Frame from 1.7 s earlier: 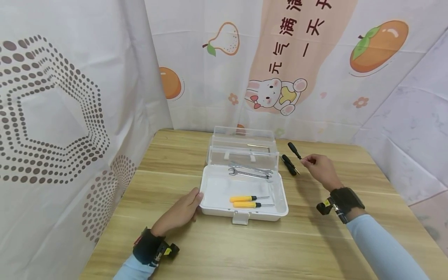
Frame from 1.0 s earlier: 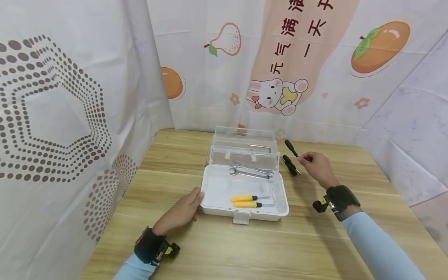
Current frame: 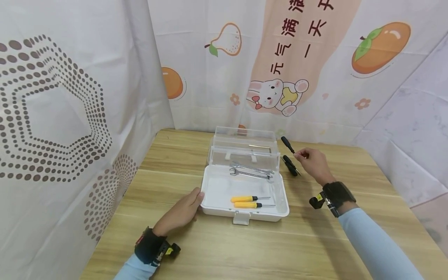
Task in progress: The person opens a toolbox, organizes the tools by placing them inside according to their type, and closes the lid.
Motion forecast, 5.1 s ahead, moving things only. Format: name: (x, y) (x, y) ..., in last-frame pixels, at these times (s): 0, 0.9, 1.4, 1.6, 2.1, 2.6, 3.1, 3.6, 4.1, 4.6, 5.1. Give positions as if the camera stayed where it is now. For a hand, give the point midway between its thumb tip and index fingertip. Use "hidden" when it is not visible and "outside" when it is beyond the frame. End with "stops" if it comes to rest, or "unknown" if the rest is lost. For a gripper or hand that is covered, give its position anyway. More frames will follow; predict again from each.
small black screwdriver: (288, 145) (285, 143) (283, 139) (282, 139) (278, 137) (274, 136) (270, 136) (265, 135) (259, 134) (254, 138) (251, 139)
right hand: (301, 156) (298, 154) (297, 150) (295, 149) (292, 147) (288, 146) (284, 144) (280, 142) (277, 141) (274, 141) (291, 142)

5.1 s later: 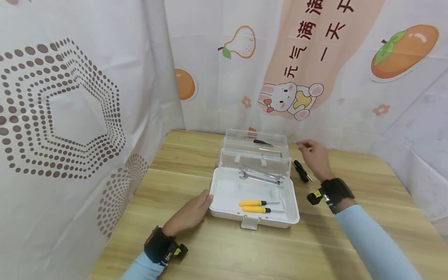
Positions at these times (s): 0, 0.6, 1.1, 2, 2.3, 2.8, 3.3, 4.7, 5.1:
black and green screwdriver: (302, 170) (302, 170) (301, 168) (303, 172) (309, 175) (316, 167) (318, 166) (318, 159) (317, 158)
right hand: (303, 146) (323, 187) (316, 182) (319, 184) (324, 186) (329, 182) (331, 180) (331, 173) (331, 171)

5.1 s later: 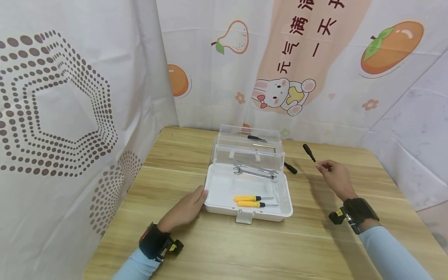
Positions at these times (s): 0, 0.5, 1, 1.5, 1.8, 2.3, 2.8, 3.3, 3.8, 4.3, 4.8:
black and green screwdriver: (309, 152) (307, 150) (305, 148) (301, 146) (300, 145) (296, 143) (291, 139) (286, 138) (278, 137) (272, 138) (267, 138)
right hand: (323, 165) (321, 163) (318, 160) (316, 158) (314, 157) (311, 155) (307, 151) (302, 149) (295, 146) (290, 144) (287, 142)

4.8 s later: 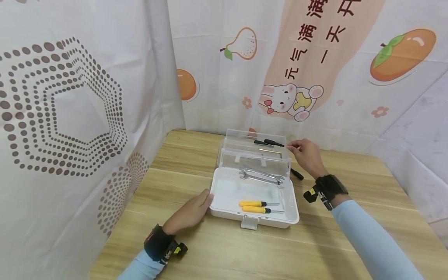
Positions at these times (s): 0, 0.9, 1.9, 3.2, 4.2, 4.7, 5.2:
small black screwdriver: (297, 174) (297, 174) (301, 174) (311, 168) (313, 157) stops
right hand: (293, 147) (296, 145) (312, 180) (321, 175) (323, 165) (323, 163) (321, 161)

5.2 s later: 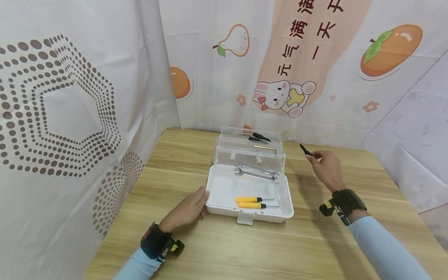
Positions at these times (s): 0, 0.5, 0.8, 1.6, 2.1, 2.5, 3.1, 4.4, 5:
small black screwdriver: (305, 149) (300, 147) (296, 146) (292, 142) (289, 142) (285, 141) (278, 140) (264, 137) (259, 137)
right hand: (314, 156) (309, 153) (306, 152) (302, 149) (299, 147) (296, 146) (290, 144) (274, 142) (270, 141)

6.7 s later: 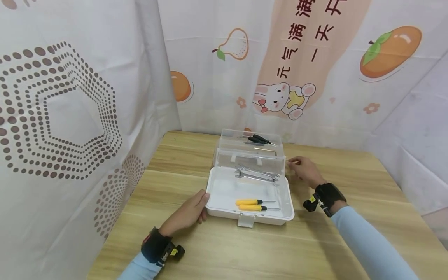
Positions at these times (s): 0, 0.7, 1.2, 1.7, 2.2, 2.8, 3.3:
right hand: (292, 162) (286, 165) (287, 164) (287, 165) (293, 153) (296, 152) (300, 167)

